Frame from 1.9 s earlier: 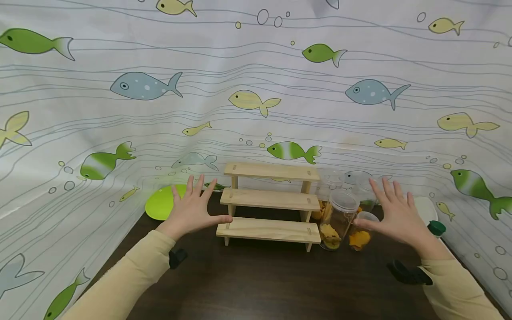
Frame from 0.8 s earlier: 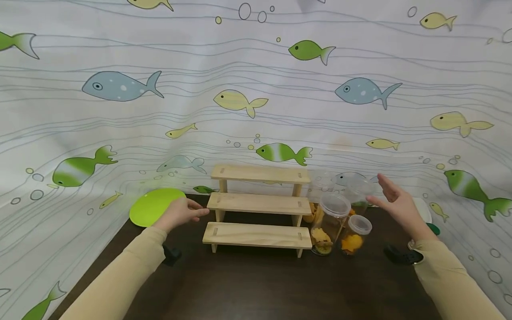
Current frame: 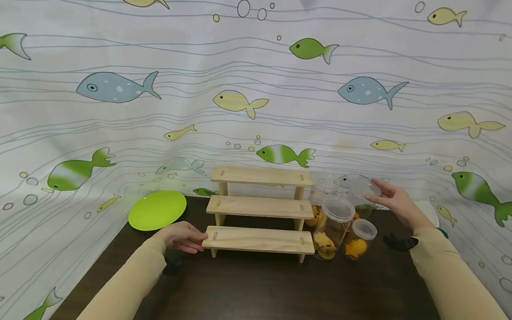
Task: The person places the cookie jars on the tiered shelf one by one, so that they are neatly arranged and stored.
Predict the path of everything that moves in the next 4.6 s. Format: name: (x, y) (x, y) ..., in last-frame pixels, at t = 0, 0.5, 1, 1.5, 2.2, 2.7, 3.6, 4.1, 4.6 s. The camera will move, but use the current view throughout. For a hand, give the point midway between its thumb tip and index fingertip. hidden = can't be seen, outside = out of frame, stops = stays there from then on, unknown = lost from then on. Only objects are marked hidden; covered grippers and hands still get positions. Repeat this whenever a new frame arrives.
tall clear jar with brown heart cookie: (357, 198) (358, 199) (364, 198) (376, 192) (378, 161) (348, 142) (264, 139) (246, 145) (242, 147)
right hand: (369, 188) (370, 190) (376, 187) (394, 171) (401, 133) (364, 113) (267, 107) (245, 114) (242, 118)

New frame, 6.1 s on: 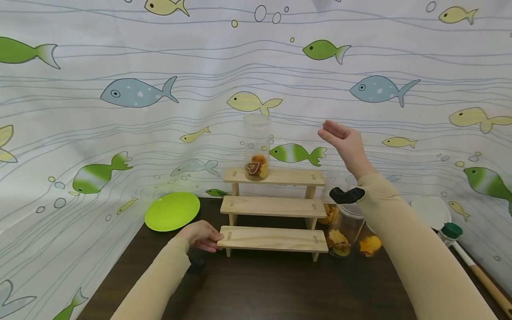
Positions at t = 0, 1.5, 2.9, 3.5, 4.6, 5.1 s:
tall clear jar with orange cookies: (330, 201) (330, 201) (335, 194) (339, 189) (357, 161) (353, 145)
right hand: (320, 126) (354, 176) (343, 180) (350, 175) (370, 137) (368, 120)

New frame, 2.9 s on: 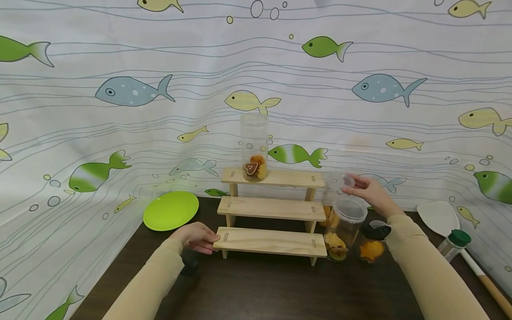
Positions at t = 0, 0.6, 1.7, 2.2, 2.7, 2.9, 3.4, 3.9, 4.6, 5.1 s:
tall clear jar with orange cookies: (334, 197) (338, 192) (357, 163) (352, 147) (328, 149) (320, 148) (308, 148) (305, 150) stops
right hand: (345, 182) (352, 178) (373, 138) (370, 120) (344, 118) (335, 118) (320, 119) (316, 121) (314, 120) (323, 126)

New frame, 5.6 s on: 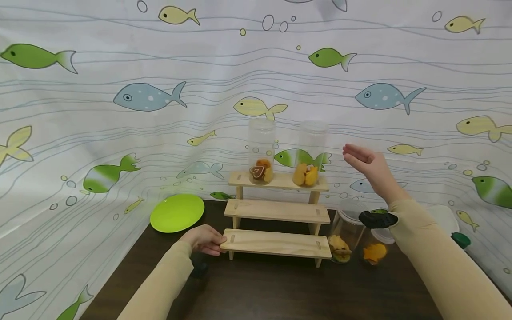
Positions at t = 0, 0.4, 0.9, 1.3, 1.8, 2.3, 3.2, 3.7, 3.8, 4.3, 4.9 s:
clear jar with pale yellow cookies: (346, 234) (346, 234) (346, 234) (346, 234) (346, 234) (348, 232) (349, 231) (359, 221) (361, 216) (359, 198) (332, 192)
right hand: (344, 151) (343, 171) (353, 188) (359, 200) (357, 208) (357, 210) (359, 211) (371, 198) (374, 194) (374, 175) (345, 165)

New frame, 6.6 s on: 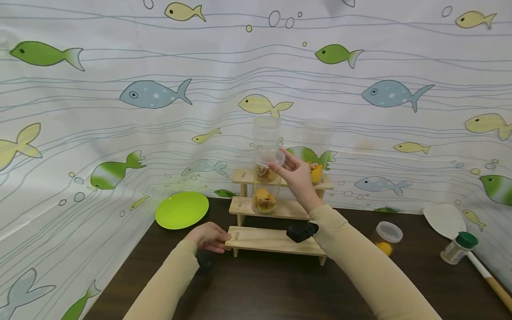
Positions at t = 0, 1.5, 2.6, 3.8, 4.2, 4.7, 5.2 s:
right hand: (272, 154) (286, 162) (352, 200) (394, 227) (391, 230) stops

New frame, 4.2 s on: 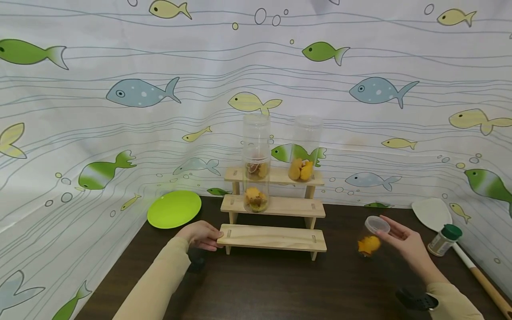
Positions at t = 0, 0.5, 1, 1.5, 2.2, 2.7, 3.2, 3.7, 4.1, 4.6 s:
small clear jar with orange cookies: (372, 236) (372, 237) (370, 235) (368, 225) (350, 206) (334, 199) (317, 195) (303, 193) stops
right hand: (379, 225) (379, 225) (377, 222) (377, 211) (358, 192) (339, 185) (322, 181) (308, 177) stops

